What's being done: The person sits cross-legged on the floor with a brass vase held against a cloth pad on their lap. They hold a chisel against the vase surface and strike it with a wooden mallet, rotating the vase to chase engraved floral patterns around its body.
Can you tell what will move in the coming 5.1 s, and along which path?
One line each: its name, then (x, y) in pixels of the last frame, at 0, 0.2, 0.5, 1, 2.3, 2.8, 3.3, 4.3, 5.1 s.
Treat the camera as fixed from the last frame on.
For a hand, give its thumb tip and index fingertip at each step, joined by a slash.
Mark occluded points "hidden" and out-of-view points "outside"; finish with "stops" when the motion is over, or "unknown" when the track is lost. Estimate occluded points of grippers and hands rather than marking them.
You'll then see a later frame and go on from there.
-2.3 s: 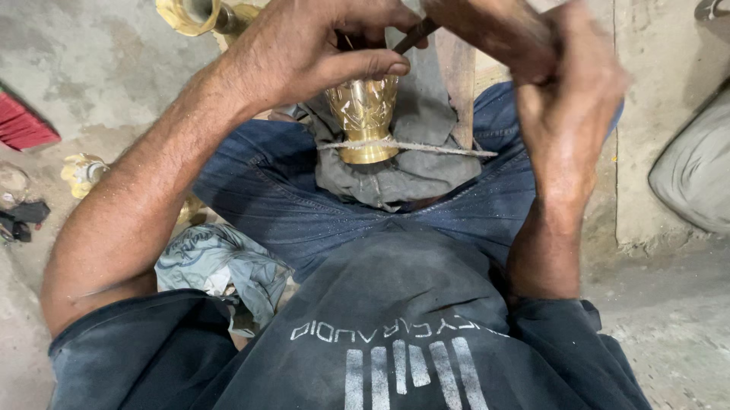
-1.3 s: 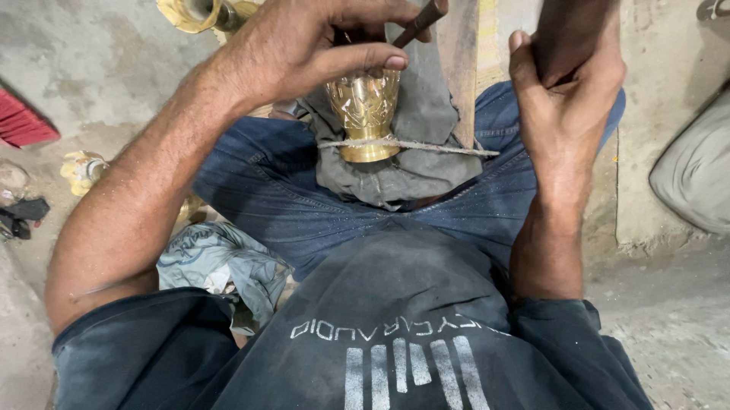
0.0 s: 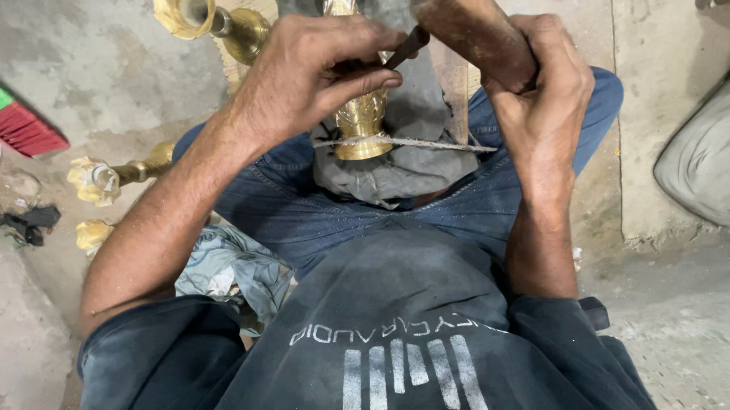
metal chisel: (404, 51) (405, 58) (406, 63) (408, 56) (398, 57) (407, 46) (399, 44) (401, 35) outside
wooden mallet: (479, 36) (476, 31) (483, 33) (514, 37) (476, 33) (548, 31) (487, 32) (496, 24) (477, 12)
left hand: (391, 86)/(398, 46) (390, 93)/(398, 53) (394, 90)/(398, 58) (388, 87)/(396, 48) (392, 83)/(393, 49) (386, 78)/(399, 42) (394, 76)/(400, 33) (390, 66)/(404, 32) outside
right hand: (496, 72)/(515, 43) (508, 67)/(521, 36) (510, 62)/(532, 34) (512, 68)/(538, 50) (519, 73)/(536, 43) (518, 49)/(536, 43) (509, 56)/(535, 33) (524, 57)/(543, 20) (435, 59)/outside

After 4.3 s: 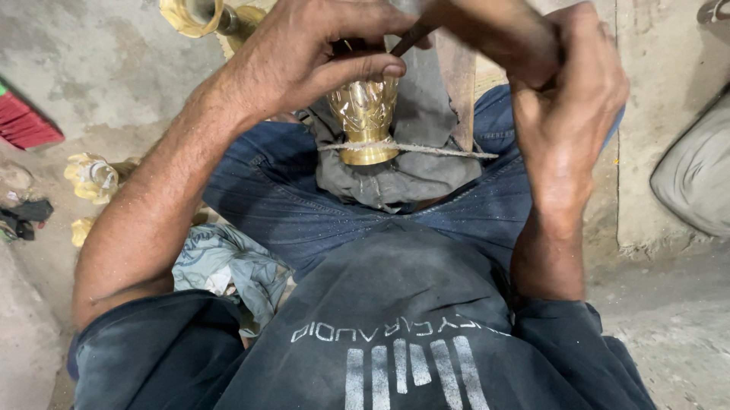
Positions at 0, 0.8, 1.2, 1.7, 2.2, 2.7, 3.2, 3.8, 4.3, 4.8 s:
metal chisel: (408, 40) outside outside (312, 49) (350, 67) (351, 67) (349, 67) (351, 64) (349, 67) (346, 71)
wooden mallet: (502, 32) (483, 19) (372, 32) (379, 20) (374, 12) (406, 4) (409, 7) (414, 2) (407, 7) (405, 12)
left hand: (396, 70)/(411, 37) outside outside (348, 65)/(328, 52) (368, 81)/(347, 67) (365, 79)/(343, 59) (363, 82)/(345, 70) (372, 72)/(350, 59) (366, 74)/(341, 65) (364, 79)/(344, 72)
right hand: (528, 65)/(549, 30) (440, 65)/outside (368, 119)/(385, 19) (391, 93)/(400, 20) outside outside outside outside outside outside

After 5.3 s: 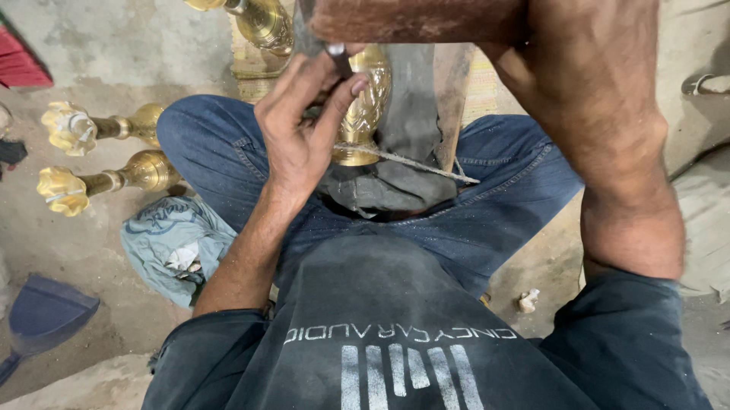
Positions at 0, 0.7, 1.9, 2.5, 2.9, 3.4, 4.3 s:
wooden mallet: (416, 18) (411, 11) (403, 21) (406, 15) (398, 12) stops
right hand: (530, 32)/(539, 20) (520, 19)/(526, 18) (529, 28)/(527, 18) (522, 29)/(523, 20) (516, 21)/(520, 12) (518, 28)/(525, 16) (510, 26)/(521, 15)

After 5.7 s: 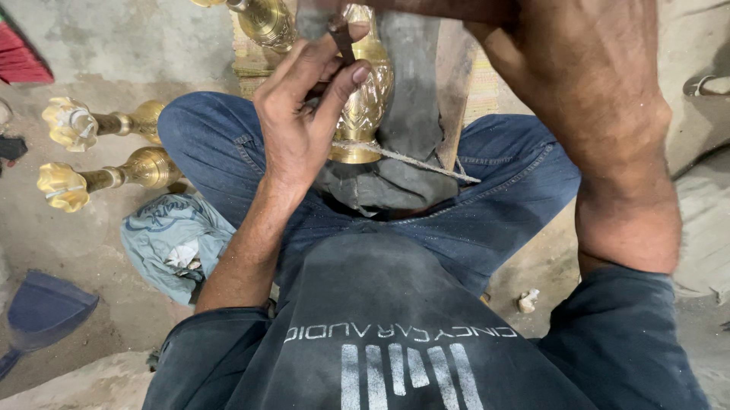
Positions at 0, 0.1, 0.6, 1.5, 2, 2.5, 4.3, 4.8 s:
metal chisel: (343, 43) (347, 56) (342, 50) (348, 43) (349, 53) (343, 43) (354, 49) (347, 27)
wooden mallet: (422, 8) (396, 16) (436, 6) (410, 11) (396, 14) (473, 2) (395, 11) hidden
left hand: (364, 73)/(341, 47) (365, 77)/(344, 54) (363, 77)/(342, 65) (365, 71)/(348, 50) (365, 68)/(340, 51) (367, 71)/(349, 43) (371, 66)/(349, 37) (366, 63)/(353, 27)
right hand: (515, 10)/(517, 1) (517, 10)/(517, 3) (542, 7)/(532, 2) (505, 13)/(525, 6) (504, 17)/(525, 7) (501, 20)/(519, 6) (507, 8)/outside (504, 4)/outside

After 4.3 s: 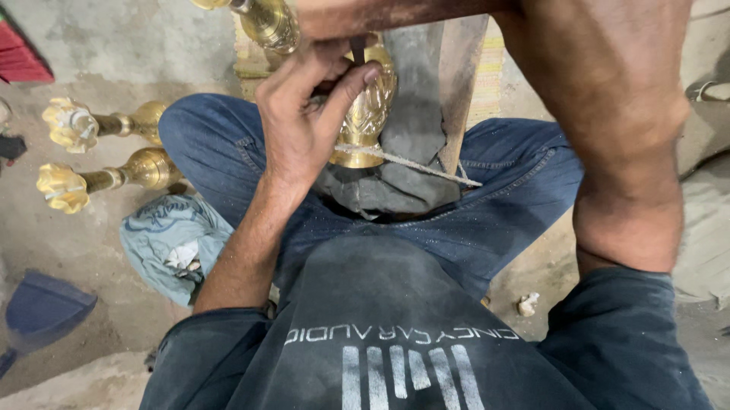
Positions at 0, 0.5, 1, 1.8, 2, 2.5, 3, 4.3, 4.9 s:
metal chisel: (357, 51) (350, 29) (353, 32) (354, 43) (351, 45) (242, 29) (348, 50) (394, 55) (389, 62)
wooden mallet: (399, 14) hidden hidden (395, 10) (403, 5) (374, 13) (371, 22) (499, 43) (473, 46)
engraved brass vase: (372, 97) (372, 97) (372, 97) (372, 97) (372, 97) (359, 85) (365, 96) stops
left hand: (374, 68)/(353, 39) (369, 66)/(356, 29) (369, 68)/(354, 31) (371, 72)/(350, 37) (372, 78)/(359, 47) (277, 49)/(264, 20) (355, 79)/(348, 39) (385, 86)/(391, 46) (383, 88)/(389, 48)
right hand: (512, 12)/outside (508, 8)/outside (513, 11)/(537, 2) (519, 14)/(532, 5) (528, 16)/outside (364, 94)/(410, 18) (378, 98)/(409, 25) (535, 75)/(558, 34) (537, 86)/(550, 45)

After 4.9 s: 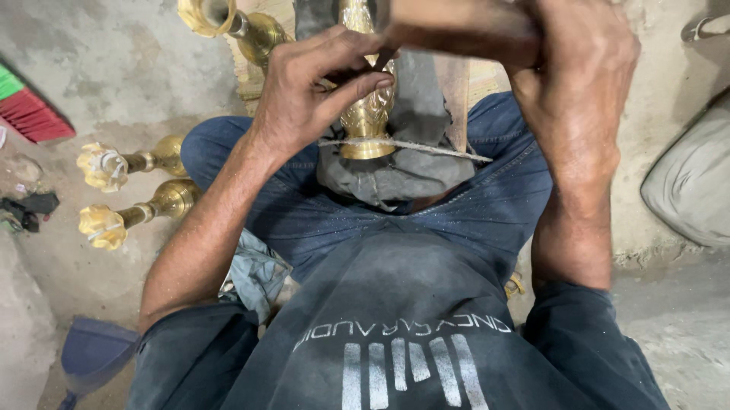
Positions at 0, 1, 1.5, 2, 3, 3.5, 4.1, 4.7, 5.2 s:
metal chisel: (383, 58) (385, 55) (383, 43) (377, 55) (395, 46) (388, 53) (383, 55) (385, 47) (395, 39)
wooden mallet: (462, 27) (468, 28) (508, 25) (452, 28) (527, 28) (460, 31) (456, 31) (508, 21) (472, 23)
left hand: (381, 84)/(381, 45) (387, 81)/(385, 42) (381, 81)/(386, 41) (380, 82)/(379, 39) (393, 80)/(389, 37) (389, 79)/(385, 45) (386, 82)/(386, 45) (384, 80)/(379, 40) (390, 75)/(393, 32)
right hand: (531, 54)/(537, 12) (531, 53)/(537, 6) (535, 55)/(533, 2) (534, 48)/(534, 11) (522, 55)/(529, 14) (515, 49)/(517, 12) (517, 48)/(527, 8) (523, 55)/(527, 9) (518, 51)/(530, 7)

